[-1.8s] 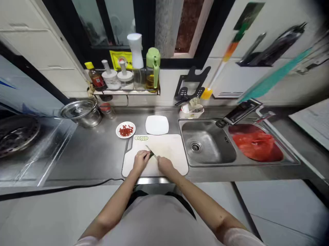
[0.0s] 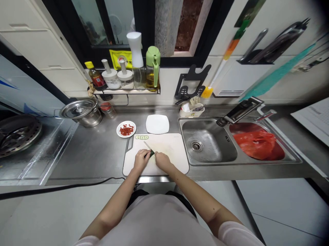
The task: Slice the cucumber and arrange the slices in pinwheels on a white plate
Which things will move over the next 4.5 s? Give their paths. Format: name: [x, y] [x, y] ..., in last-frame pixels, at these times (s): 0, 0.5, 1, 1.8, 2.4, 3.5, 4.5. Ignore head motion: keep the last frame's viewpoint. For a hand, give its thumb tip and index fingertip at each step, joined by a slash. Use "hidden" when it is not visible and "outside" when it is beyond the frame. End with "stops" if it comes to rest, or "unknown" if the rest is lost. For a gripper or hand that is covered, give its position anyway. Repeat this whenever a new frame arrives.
kitchen knife with black handle: [153, 152] [157, 156] [157, 157] [159, 153] [163, 156] [172, 157] [169, 156]
thin cucumber slice: hidden hidden hidden [157, 151] [158, 152] [149, 147] [149, 137]
left hand: [150, 153]/[152, 152] [150, 153]/[152, 152] [150, 152]/[152, 152] [149, 153]/[151, 151] [141, 147]/[143, 144] [147, 145]/[147, 147] [147, 135]/[146, 137]
right hand: [159, 157]/[156, 156] [164, 162]/[161, 162] [164, 162]/[162, 162] [166, 159]/[162, 154] [169, 158]/[163, 152] [176, 161]/[174, 154] [170, 160]/[171, 154]

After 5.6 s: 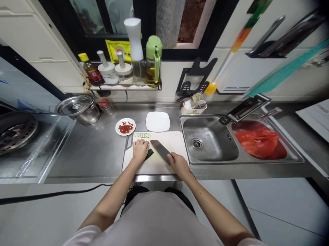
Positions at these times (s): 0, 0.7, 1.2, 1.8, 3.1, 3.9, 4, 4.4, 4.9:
kitchen knife with black handle: [165, 154] [158, 155] [157, 154] [157, 154] [159, 157] [157, 155] [157, 155] [155, 153] [154, 152]
left hand: [148, 144]/[148, 144] [150, 153]/[152, 150] stops
right hand: [169, 155]/[170, 159] [163, 160]/[163, 160] [162, 160]/[161, 159] [163, 162]/[161, 160] [167, 165]/[164, 163] [165, 161]/[161, 159] [164, 161]/[161, 159] [163, 160]/[159, 158] [161, 159]/[157, 157]

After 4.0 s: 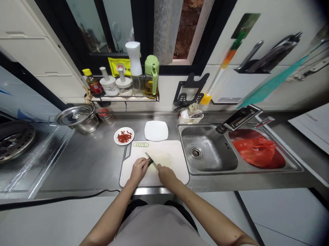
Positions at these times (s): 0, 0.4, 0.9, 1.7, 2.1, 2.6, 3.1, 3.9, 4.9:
kitchen knife with black handle: [155, 165] [154, 163] [152, 162] [151, 160] [149, 157] [149, 158] [154, 165] [150, 159] [149, 158]
right hand: [163, 171]/[159, 169] [161, 170]/[158, 168] [159, 169]/[155, 167] [157, 168]/[154, 166] [154, 164]/[151, 162] [155, 165]/[152, 162] [162, 173]/[158, 170] [158, 168]/[153, 164] [156, 165]/[152, 162]

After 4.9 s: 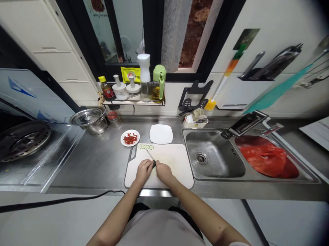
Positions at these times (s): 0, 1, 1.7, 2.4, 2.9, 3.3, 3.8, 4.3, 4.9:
kitchen knife with black handle: [154, 160] [161, 170] [165, 170] [169, 166] [170, 166] [170, 167] [171, 167] [174, 166] [173, 165]
thin cucumber slice: hidden hidden hidden [163, 161] [158, 162] [159, 163] [156, 154] [154, 147] [153, 146]
left hand: [152, 164]/[155, 162] [152, 164]/[155, 163] [151, 163]/[154, 162] [147, 157]/[149, 155] [160, 163]/[159, 160] [160, 164]/[161, 161] [155, 154]/[156, 152] [153, 147]/[156, 144] [151, 146]/[154, 143]
right hand: [160, 167]/[157, 164] [169, 178]/[165, 175] [172, 177]/[170, 175] [174, 170]/[169, 164] [171, 168]/[164, 163] [171, 170]/[164, 165] [178, 171]/[171, 165] [181, 171]/[174, 165] [179, 170]/[174, 163]

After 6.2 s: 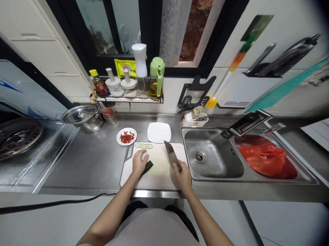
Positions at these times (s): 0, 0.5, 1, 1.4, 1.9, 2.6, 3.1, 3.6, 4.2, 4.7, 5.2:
kitchen knife with black handle: [174, 159] [160, 162] [156, 165] [157, 166] [156, 165] [155, 166] [155, 166] [157, 168] [159, 171] [158, 170] [156, 167]
left hand: [147, 154]/[147, 150] [149, 165]/[151, 162] stops
right hand: [176, 163]/[175, 160] [164, 166]/[163, 168] [160, 169]/[160, 171] [161, 169]/[161, 171] [160, 170]/[160, 171] [159, 170]/[159, 171] [159, 171]/[159, 170] [164, 177]/[162, 175] [167, 180]/[164, 178] [165, 178]/[162, 176] [163, 175]/[160, 173]

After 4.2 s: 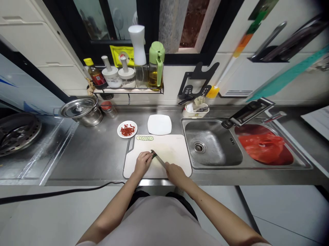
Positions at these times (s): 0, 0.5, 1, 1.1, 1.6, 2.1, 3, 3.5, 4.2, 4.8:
kitchen knife with black handle: [161, 161] [160, 160] [158, 158] [158, 158] [156, 156] [154, 154] [153, 153] [158, 159] [155, 156] [153, 153]
right hand: [169, 169]/[166, 167] [167, 167]/[164, 165] [165, 165]/[162, 163] [165, 164]/[161, 163] [162, 162]/[159, 160] [161, 160]/[158, 159] [159, 159]/[156, 156] [166, 166]/[162, 164] [162, 162]/[159, 160] [159, 158]/[156, 156]

